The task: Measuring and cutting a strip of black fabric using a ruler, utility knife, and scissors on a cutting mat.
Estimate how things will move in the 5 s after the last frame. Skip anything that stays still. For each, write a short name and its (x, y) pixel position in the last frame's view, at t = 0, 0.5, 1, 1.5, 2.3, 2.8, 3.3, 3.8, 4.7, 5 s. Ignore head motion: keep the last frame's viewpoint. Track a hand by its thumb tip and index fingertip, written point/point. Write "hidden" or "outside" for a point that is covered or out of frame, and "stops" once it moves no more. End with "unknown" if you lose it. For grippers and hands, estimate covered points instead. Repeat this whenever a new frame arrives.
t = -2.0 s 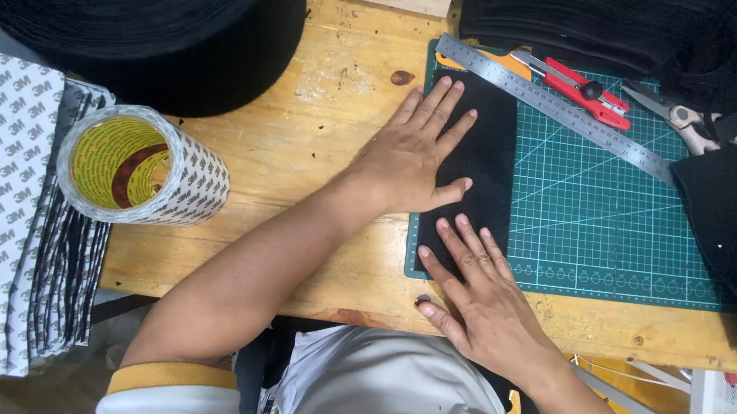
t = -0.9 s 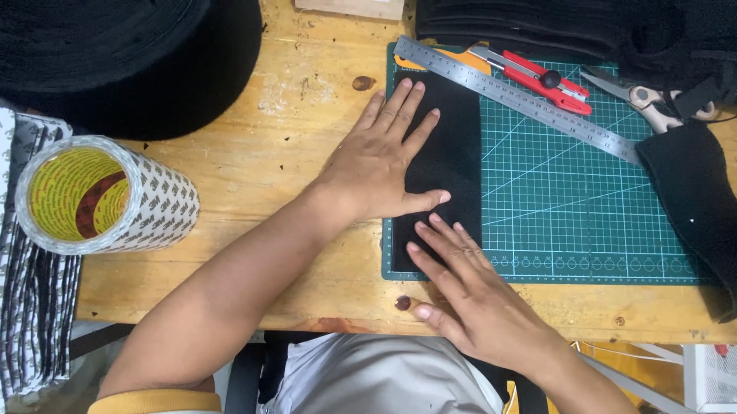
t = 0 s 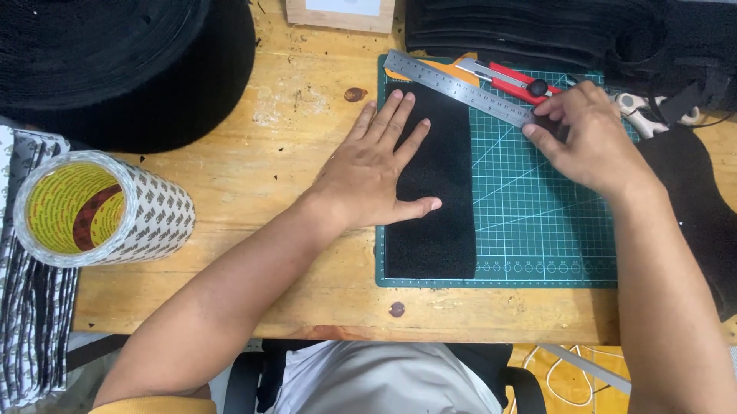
steel ruler: (525, 120) (525, 117) (532, 88) (437, 89) (455, 94) (459, 99) (478, 184) (463, 237) (455, 230) (453, 226)
orange plastic scraper: (438, 68) (438, 68) (438, 68) (438, 68) (371, 69) (306, 60) stops
right hand: (531, 133)/(538, 116) (531, 130)/(549, 113) (504, 98)/(520, 62) (434, 99)/(422, 53) (425, 69)/(433, 69) (412, 69)/(418, 50) (480, 182)/(474, 131) (462, 192)/(460, 149) (451, 197)/(457, 146) (441, 283)/(433, 252)

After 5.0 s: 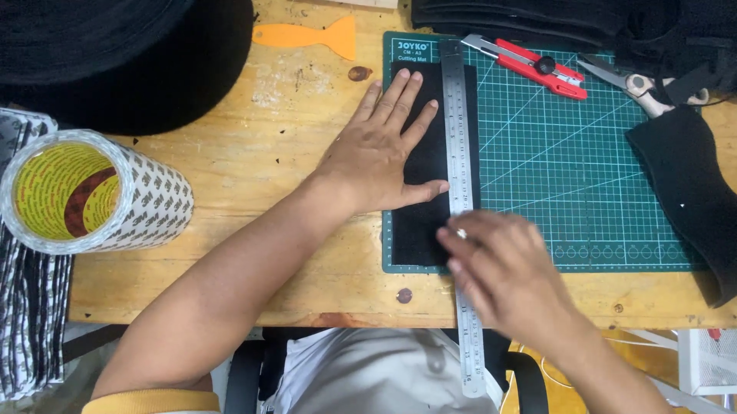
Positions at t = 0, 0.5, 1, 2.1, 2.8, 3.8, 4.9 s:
red utility knife: (529, 63) (529, 63) (529, 63) (530, 62) (558, 70) stops
right hand: (450, 268)/(442, 236) (429, 297)/(410, 261) (451, 275)/(454, 228) (525, 111)/(540, 72) (499, 221)/(499, 170) (450, 266)/(452, 210) (423, 273)/(402, 239)

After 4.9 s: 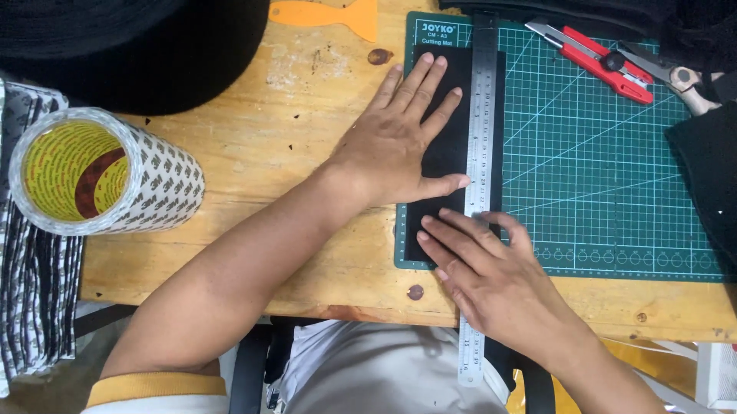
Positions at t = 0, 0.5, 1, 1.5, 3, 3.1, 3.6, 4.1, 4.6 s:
left hand: (471, 180)/(462, 89) (472, 181)/(463, 88) (475, 157)/(466, 88) (467, 151)/(464, 89) (460, 149)/(492, 88) (462, 150)/(488, 96) (464, 149)/(489, 96) (482, 154)/(490, 95) (482, 156)/(491, 94)
right hand: (438, 272)/(417, 235) (438, 281)/(419, 243) (436, 284)/(422, 243) (442, 288)/(423, 243) (473, 239)/(470, 196) (472, 239)/(470, 196) (484, 321)/(519, 276) (469, 324)/(507, 284) (472, 331)/(497, 293)

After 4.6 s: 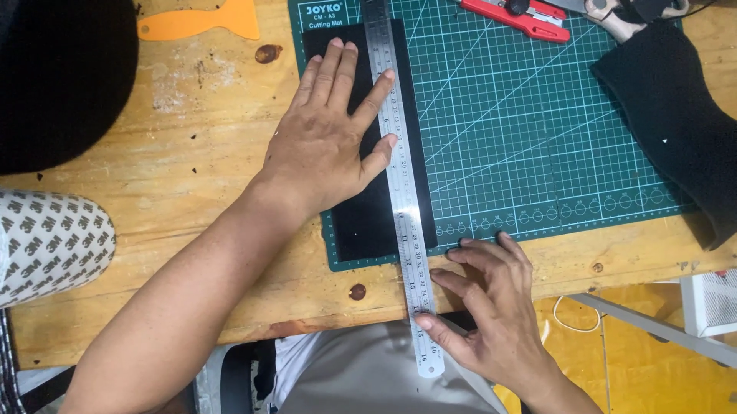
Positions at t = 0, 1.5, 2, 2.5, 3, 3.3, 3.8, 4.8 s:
right hand: (417, 322)/(437, 277) (420, 308)/(421, 271) (421, 301)/(416, 274) (422, 301)/(417, 275) (421, 300)/(419, 276) (423, 301)/(420, 276) (422, 305)/(424, 270) (420, 302)/(417, 271)

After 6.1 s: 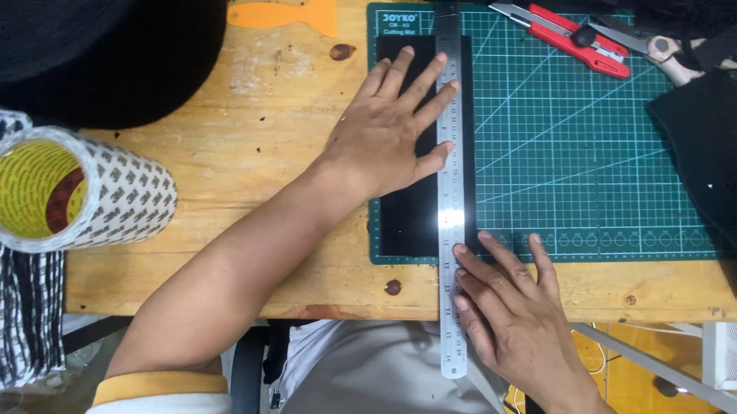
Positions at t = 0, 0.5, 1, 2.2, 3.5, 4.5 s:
right hand: (456, 302)/(454, 278) (416, 277)/(409, 239) (412, 281)/(405, 240) (412, 278)/(396, 246) stops

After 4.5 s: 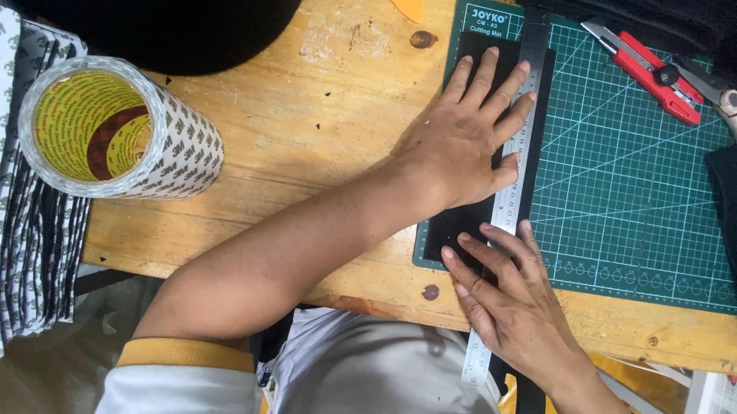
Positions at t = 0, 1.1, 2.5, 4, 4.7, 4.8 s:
right hand: (458, 289)/(444, 251) (459, 289)/(443, 254) (468, 290)/(453, 252) (487, 336)/(486, 307) (497, 330)/(488, 306) (495, 326)/(487, 306)

